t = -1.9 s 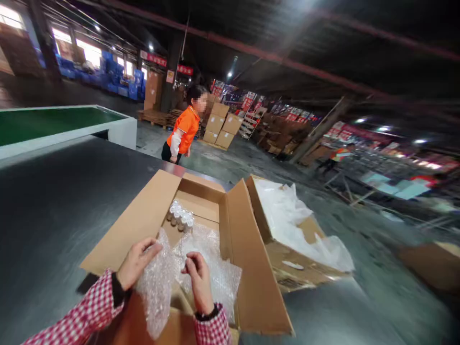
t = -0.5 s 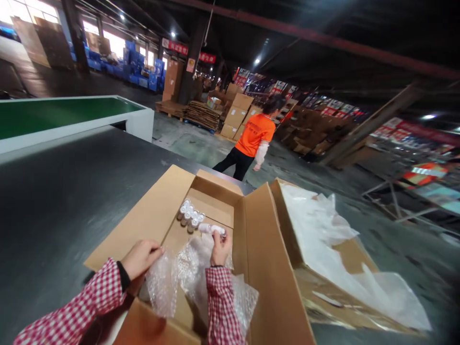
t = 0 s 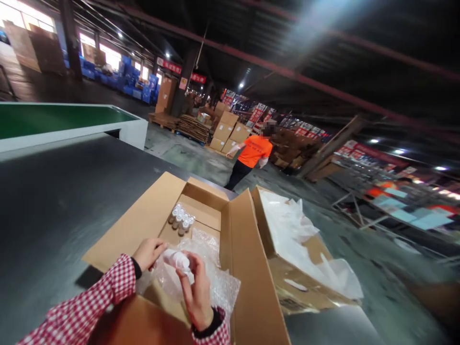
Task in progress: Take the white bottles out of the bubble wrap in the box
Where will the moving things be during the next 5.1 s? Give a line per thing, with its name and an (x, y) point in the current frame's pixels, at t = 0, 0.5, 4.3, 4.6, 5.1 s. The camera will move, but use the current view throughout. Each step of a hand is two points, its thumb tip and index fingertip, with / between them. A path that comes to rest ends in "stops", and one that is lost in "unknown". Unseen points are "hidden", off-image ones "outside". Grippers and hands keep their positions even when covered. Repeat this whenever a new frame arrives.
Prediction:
clear bubble wrap pouch: (165, 276) (161, 285) hidden hidden hidden
clear bubble wrap pouch: hidden hidden (170, 276) (167, 271) (166, 262)
left hand: (167, 244)/(161, 256) (178, 254)/(168, 267) (169, 256)/(166, 252) (161, 256)/(152, 263) (162, 239)/(154, 248)
right hand: (182, 271)/(185, 256) (168, 280)/(160, 275) unknown

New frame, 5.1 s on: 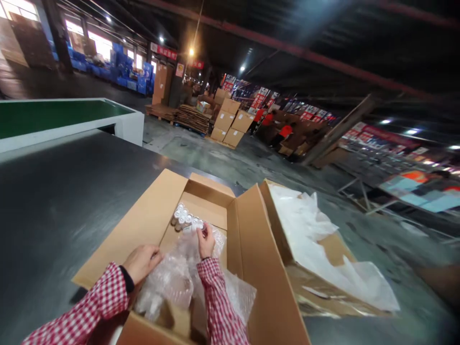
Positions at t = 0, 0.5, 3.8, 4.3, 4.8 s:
clear bubble wrap pouch: (170, 278) (171, 291) hidden hidden hidden
small white bottle: (197, 226) (188, 279) hidden hidden hidden
small white bottle: hidden hidden hidden (198, 223) (211, 226)
left hand: (164, 251)/(155, 262) (184, 256)/(173, 270) (182, 245)/(175, 245) (167, 250)/(158, 260) (173, 237)/(163, 248)
right hand: (200, 229)/(204, 223) (183, 283)/(180, 276) (191, 256)/(195, 252) (196, 223)/(199, 220) (216, 234)/(221, 227)

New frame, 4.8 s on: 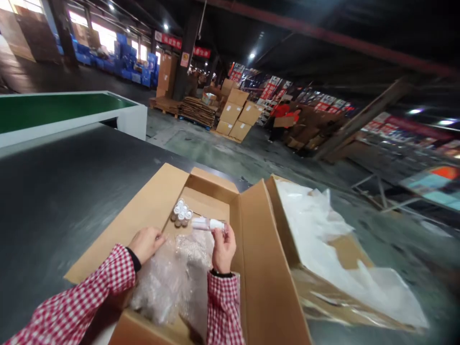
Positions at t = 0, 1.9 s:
clear bubble wrap pouch: (160, 276) (181, 283)
small white bottle: (208, 224) (187, 294)
left hand: (168, 235)/(157, 246) (164, 281)/(171, 252)
right hand: (214, 233)/(220, 225) (200, 310)/(195, 290)

